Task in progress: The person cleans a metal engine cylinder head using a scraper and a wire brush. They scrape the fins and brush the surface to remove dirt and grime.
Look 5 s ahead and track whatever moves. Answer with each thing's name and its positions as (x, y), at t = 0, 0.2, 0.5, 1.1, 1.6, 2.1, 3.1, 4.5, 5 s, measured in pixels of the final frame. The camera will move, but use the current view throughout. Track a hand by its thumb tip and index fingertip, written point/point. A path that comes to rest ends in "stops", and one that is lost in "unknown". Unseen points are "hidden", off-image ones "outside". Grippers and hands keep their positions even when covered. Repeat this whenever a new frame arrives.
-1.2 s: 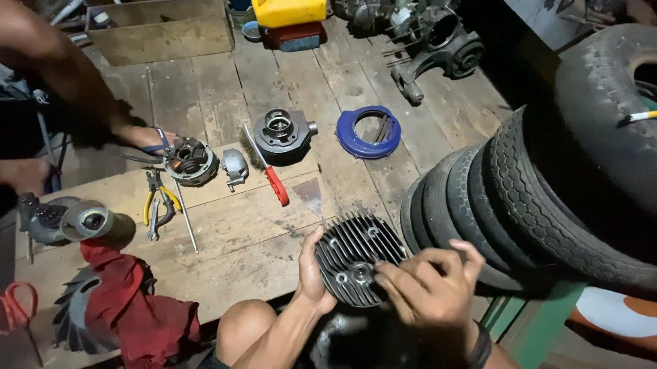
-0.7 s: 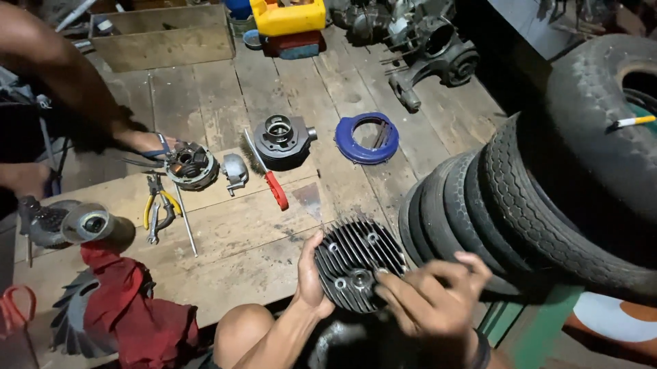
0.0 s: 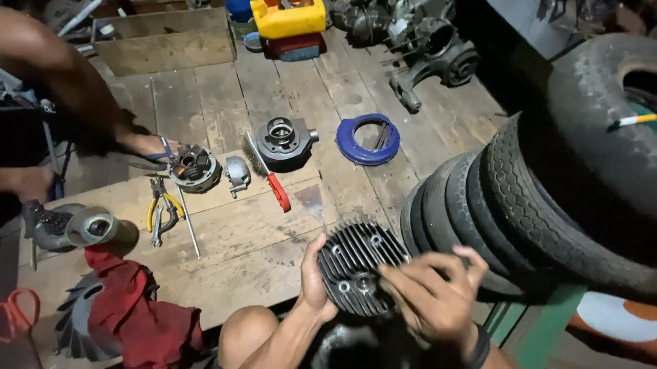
thin metal scraper blade: (377, 271) (384, 284) (375, 272) (371, 270) (383, 273) (380, 276) (391, 284) (472, 223) (426, 235)
left hand: (323, 233)/(349, 243) (318, 232)/(343, 241) (316, 231)/(340, 239) (320, 233)/(346, 241) (327, 233)/(352, 244) (325, 233)/(348, 239) (327, 237)/(350, 240) (342, 283)/(338, 240) (331, 283)/(327, 240)
right hand: (380, 281)/(382, 271) (396, 294)/(390, 294) (385, 282)/(381, 280) (373, 272)/(380, 271) (386, 280)/(392, 280) (381, 275)/(391, 282) (397, 285)/(407, 308) (504, 228)/(508, 232) (451, 246)/(447, 238)

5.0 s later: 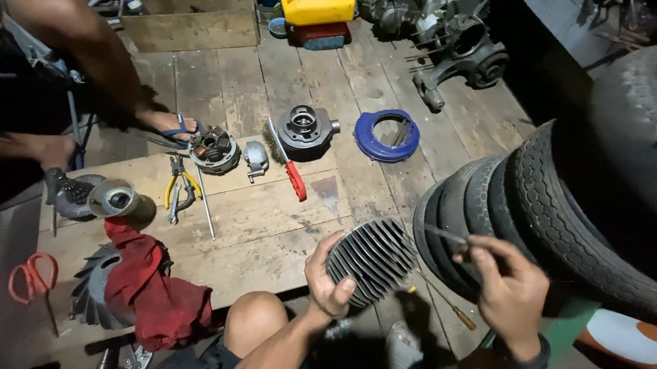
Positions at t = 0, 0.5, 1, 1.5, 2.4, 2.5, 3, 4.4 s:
finned metal cylinder head: (370, 261) (355, 247) (355, 249) (357, 252) (356, 244) (351, 244) (343, 247) (363, 254)
thin metal scraper blade: (449, 236) (404, 259) (394, 265) (394, 265) (388, 257) (398, 267) (383, 280) (392, 286)
left hand: (349, 276)/(347, 233) (332, 265)/(323, 224) (331, 271)/(321, 228) (332, 270)/(326, 229) (331, 251)/(328, 215) (325, 250)/(324, 214) (312, 254)/(314, 216) (331, 248)/(339, 216)
right hand: (475, 250)/(471, 240) (439, 273)/(432, 267) (412, 279)/(409, 272) (410, 276)/(407, 275) (402, 269)/(403, 268) (405, 280)/(408, 274) (391, 294)/(400, 299) (398, 298)/(408, 313)

